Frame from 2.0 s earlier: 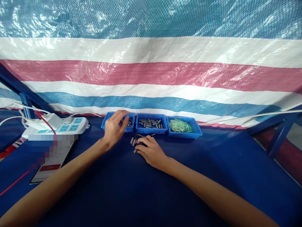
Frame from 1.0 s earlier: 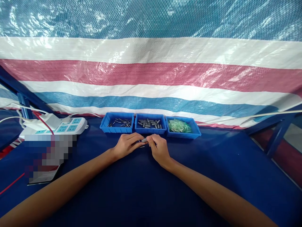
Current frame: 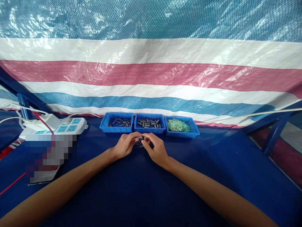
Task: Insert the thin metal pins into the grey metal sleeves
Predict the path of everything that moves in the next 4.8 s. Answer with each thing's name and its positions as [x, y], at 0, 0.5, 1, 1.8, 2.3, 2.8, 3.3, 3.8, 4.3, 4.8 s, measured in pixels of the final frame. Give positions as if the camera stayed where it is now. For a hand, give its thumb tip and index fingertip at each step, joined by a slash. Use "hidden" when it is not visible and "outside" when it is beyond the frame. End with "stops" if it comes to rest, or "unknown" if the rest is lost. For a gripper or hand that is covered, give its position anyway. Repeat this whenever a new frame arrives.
right hand: [143, 141]/[140, 136] [142, 141]/[140, 140] [146, 139]/[143, 139] [144, 141]/[146, 150] [146, 139]/[148, 148] [146, 139]/[147, 148] [143, 142]/[141, 140] [142, 143]/[143, 145] [148, 137]/[147, 145] [146, 137]/[144, 140]

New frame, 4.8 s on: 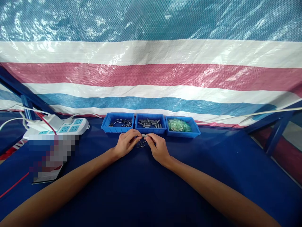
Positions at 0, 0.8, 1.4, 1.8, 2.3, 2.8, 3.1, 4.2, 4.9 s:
grey metal sleeve: [144, 136] [144, 136] [145, 136] [144, 137] [144, 137] [144, 135] [143, 137] [136, 135] [141, 139]
right hand: [147, 137]/[144, 140] [145, 138]/[143, 137] [147, 137]/[146, 144] [146, 138]/[143, 142] [144, 139]/[145, 141] [148, 137]/[146, 139] [146, 137]/[144, 140] [148, 137]/[145, 143] [144, 142]/[141, 139]

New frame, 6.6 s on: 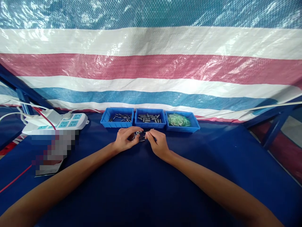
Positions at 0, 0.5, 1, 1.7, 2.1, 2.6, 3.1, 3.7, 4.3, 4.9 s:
right hand: [148, 133]/[147, 141] [148, 132]/[144, 137] [143, 137]/[141, 135] [147, 133]/[144, 133] [147, 132]/[144, 135] [147, 132]/[144, 138] [145, 136]/[142, 133] [146, 133]/[144, 132] [147, 132]/[145, 134] [145, 135]/[142, 132]

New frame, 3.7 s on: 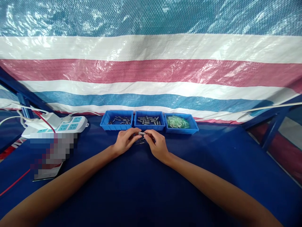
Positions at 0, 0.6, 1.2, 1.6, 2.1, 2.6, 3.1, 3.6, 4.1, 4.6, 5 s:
grey metal sleeve: [142, 133] [139, 133] [139, 135] [141, 134] [141, 133] [140, 132] [139, 136] [143, 133] [149, 127] [154, 125] hidden
left hand: [140, 137]/[140, 131] [139, 137]/[139, 133] [136, 135]/[139, 132] [139, 136]/[140, 131] [140, 137]/[139, 133] [138, 135]/[141, 130] [136, 135]/[137, 130] [140, 135]/[141, 130] [136, 132]/[139, 128] [134, 130]/[137, 127] [133, 130]/[137, 127]
right hand: [145, 135]/[143, 134] [146, 134]/[144, 137] [144, 138]/[141, 134] [144, 137]/[142, 135] [146, 134]/[144, 136] [147, 134]/[144, 134] [142, 140]/[140, 136] [146, 135]/[143, 136] [150, 130]/[148, 134] [157, 122]/[153, 127] [142, 144]/[142, 142]

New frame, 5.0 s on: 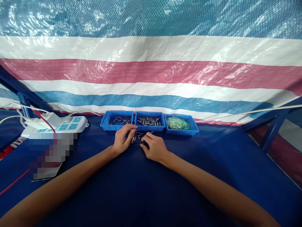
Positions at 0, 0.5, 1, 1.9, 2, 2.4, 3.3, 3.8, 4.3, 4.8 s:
thin metal pin: [138, 144] [140, 142] [142, 132] [143, 134] [143, 134] [144, 135] [142, 132] [142, 137] [142, 136] [143, 135]
left hand: [134, 130]/[137, 127] [134, 130]/[137, 128] [135, 130]/[138, 127] [139, 135]/[143, 132] [139, 135]/[142, 133] [140, 138]/[139, 141] [137, 134]/[141, 130] [139, 137]/[140, 131] [139, 136]/[140, 136] [140, 136]/[143, 132]
right hand: [142, 145]/[142, 143] [144, 143]/[144, 144] [148, 133]/[146, 136] [146, 136]/[145, 138] [147, 136]/[145, 138] [148, 135]/[147, 138] [146, 137]/[144, 135] [145, 138]/[142, 139] [146, 137]/[145, 141] [144, 138]/[145, 145]

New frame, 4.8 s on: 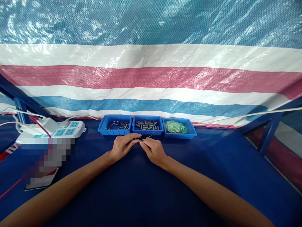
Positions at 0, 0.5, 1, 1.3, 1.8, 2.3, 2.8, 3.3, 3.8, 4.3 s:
right hand: [142, 143]/[143, 150] [143, 142]/[140, 137] [145, 140]/[143, 142] [146, 139]/[144, 142] [142, 143]/[141, 146] [142, 142]/[138, 138] [144, 140]/[142, 141] [143, 140]/[142, 144] [143, 142]/[139, 136] [145, 140]/[142, 140]

